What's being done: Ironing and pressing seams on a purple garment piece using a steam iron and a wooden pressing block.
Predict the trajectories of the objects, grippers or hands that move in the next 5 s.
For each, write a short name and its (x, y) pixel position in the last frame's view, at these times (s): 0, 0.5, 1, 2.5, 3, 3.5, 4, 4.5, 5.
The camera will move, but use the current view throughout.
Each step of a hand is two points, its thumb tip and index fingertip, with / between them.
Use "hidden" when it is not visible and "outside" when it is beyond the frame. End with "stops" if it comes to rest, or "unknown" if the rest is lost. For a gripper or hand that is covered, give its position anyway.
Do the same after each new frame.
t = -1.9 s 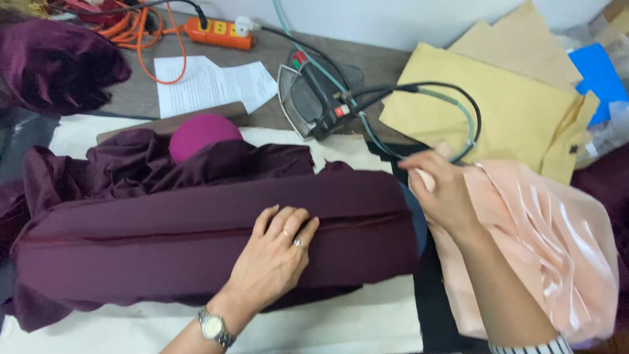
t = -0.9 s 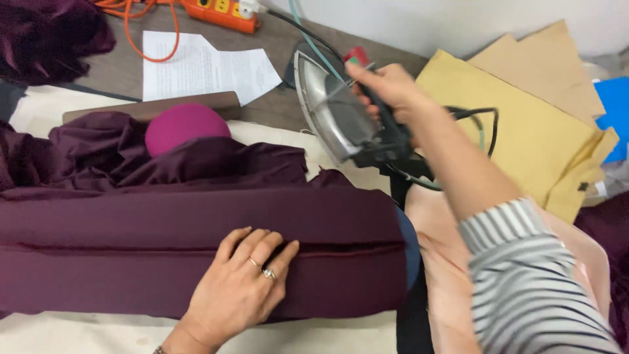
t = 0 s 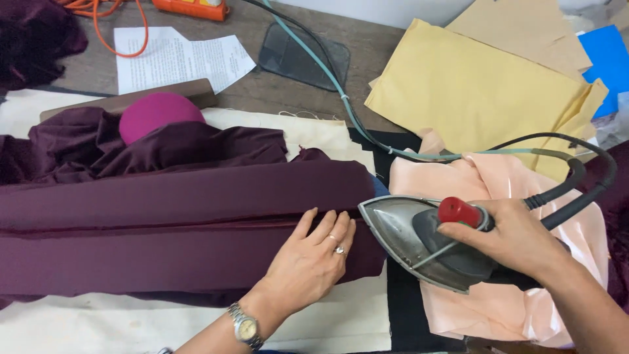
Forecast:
steam iron: (442, 239) (404, 242) (331, 253) (28, 266) outside outside (393, 258) (445, 195) (308, 87)
left hand: (347, 255)/(352, 220) (223, 259)/(224, 224) (102, 265)/(100, 235) outside outside outside (8, 243)/(17, 230) outside/(3, 270) outside
right hand: (441, 228)/(458, 240) (406, 227)/(436, 241) (334, 232)/(370, 239) (39, 257)/(121, 228) outside outside/(78, 239) (382, 226)/(403, 230) (437, 157)/(471, 180) (294, 60)/(306, 72)

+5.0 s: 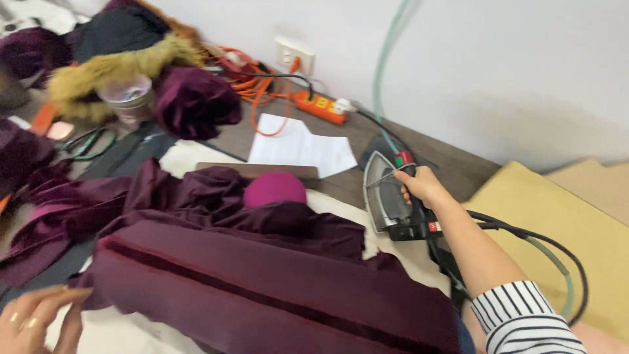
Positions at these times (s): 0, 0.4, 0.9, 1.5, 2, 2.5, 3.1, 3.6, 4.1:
steam iron: (401, 197) (385, 187) stops
wooden pressing block: (258, 172) (258, 174) (254, 156) (376, 317) (223, 279) (172, 161) (194, 147) stops
purple garment piece: (251, 275) (251, 275) (251, 275) (251, 275) (251, 275) (251, 275) (251, 275) (292, 277) (290, 276)
left hand: (79, 297)/(87, 291) (224, 174)/(226, 170) (247, 172)/(247, 151) (367, 346)/(383, 312) (217, 313)/(237, 268) (166, 184)/(168, 148) (197, 159)/(204, 134) (124, 210)/(139, 203) (99, 269)/(114, 243)
right hand: (395, 172)/(403, 184) (394, 174)/(408, 171) outside outside outside (460, 344)/(450, 340) (458, 333)/(457, 328) (455, 323)/(460, 332) (454, 328)/(459, 334)

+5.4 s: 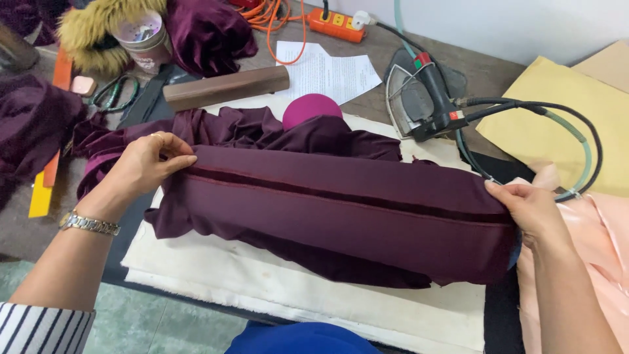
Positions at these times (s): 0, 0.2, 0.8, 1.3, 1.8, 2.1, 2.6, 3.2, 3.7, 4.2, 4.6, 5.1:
purple garment piece: (329, 200) (325, 197) (332, 225) (316, 209) (317, 207) (315, 205) (308, 208) (306, 205) (311, 209) (311, 198) (314, 206) (309, 206)
left hand: (193, 160)/(189, 158) (193, 155)/(188, 159) (115, 237)/(115, 243) (200, 158)/(205, 153) (188, 163)/(189, 158) (190, 163)/(184, 161) (168, 166)/(176, 158) (162, 136)/(155, 136) (163, 135)/(156, 137) (149, 106)/(143, 109) (174, 136)/(167, 134) (209, 175)/(219, 166)
right hand: (488, 182)/(494, 198) (488, 181)/(491, 186) (583, 318)/(592, 304) (476, 175)/(487, 173) (513, 179)/(524, 187) (503, 177)/(509, 178) (535, 204)/(525, 224) (517, 160)/(517, 162) (503, 164)/(507, 170) (533, 155)/(538, 161) (523, 174)/(529, 173) (538, 229)/(542, 224)

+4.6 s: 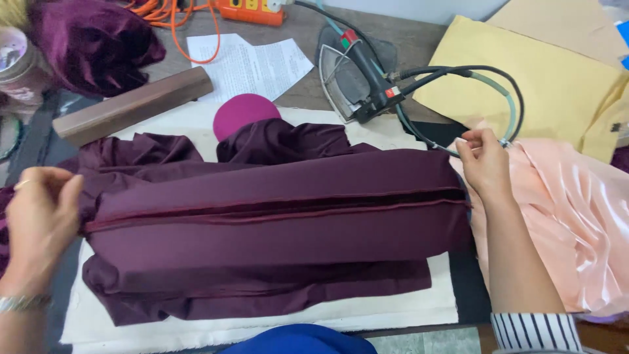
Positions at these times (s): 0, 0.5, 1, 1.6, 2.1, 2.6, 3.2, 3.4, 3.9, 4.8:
steam iron: (357, 78) (357, 78) (357, 78) (357, 78) (357, 78) (360, 79) (505, 182) (503, 220) (453, 220) (277, 236)
left hand: (79, 181)/(68, 181) (133, 224)/(142, 212) (71, 238)/(81, 217) (224, 239)/(229, 216) (214, 226)/(217, 212) (201, 253)/(207, 242) (225, 224)/(230, 212) (222, 232)/(229, 216) (156, 241)/(162, 227) (81, 247)/(84, 235)
right hand: (461, 142)/(466, 139) (481, 191)/(484, 184) (471, 202)/(467, 223) (420, 224)/(422, 191) (415, 96)/(418, 83) (347, 46)/(358, 69) (524, 159)/(544, 169) (513, 206)/(512, 211) (450, 216)/(500, 220) (242, 239)/(302, 231)

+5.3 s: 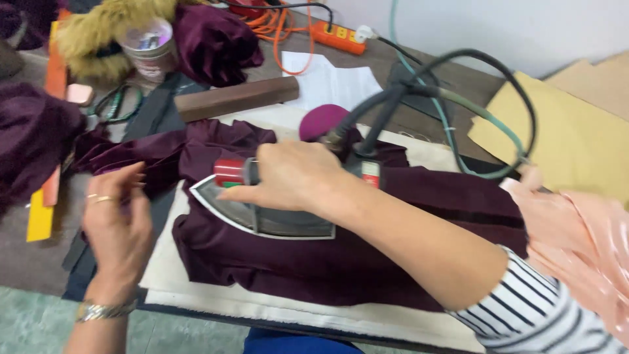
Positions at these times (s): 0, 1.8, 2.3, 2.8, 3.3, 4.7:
steam iron: (270, 204) (439, 113) (424, 113) stops
wooden pressing block: (237, 98) (237, 98) (237, 95) (233, 98) (336, 191) (217, 101)
purple garment piece: (324, 231) (324, 231) (324, 231) (324, 231) (324, 231) (331, 220)
left hand: (133, 188)/(140, 167) (611, 77)/(616, 22) (232, 108)/(232, 87) (244, 112)/(234, 89) (338, 207)/(345, 168) (223, 110)/(209, 93)
right hand: (215, 197)/(278, 183) (435, 88)/(443, 99) (445, 98)/(448, 100) (549, 201)/(536, 204) (527, 190)/(517, 193) (488, 177)/(485, 183)

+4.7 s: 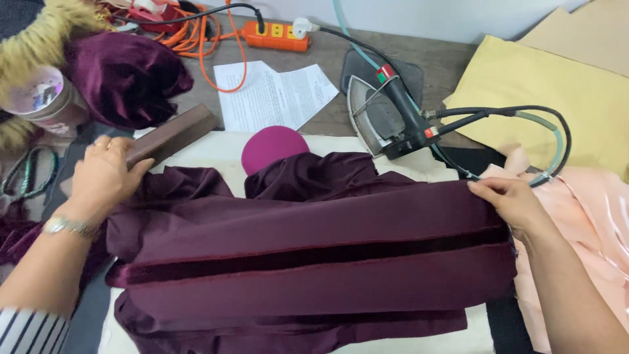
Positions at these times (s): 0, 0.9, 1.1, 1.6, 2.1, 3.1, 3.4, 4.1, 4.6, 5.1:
purple garment piece: (305, 256) (312, 273) (298, 261) (288, 260) (294, 259) (294, 254) (295, 260) (291, 259) (314, 269) (314, 269)
right hand: (469, 185)/(468, 191) (569, 283)/(585, 253) (535, 270)/(527, 279) (423, 166)/(427, 174) (505, 223)/(500, 232) (518, 197)/(502, 209) (450, 181)/(447, 189) (466, 165)/(476, 166) (477, 207)/(471, 184) (467, 122)/(465, 109)

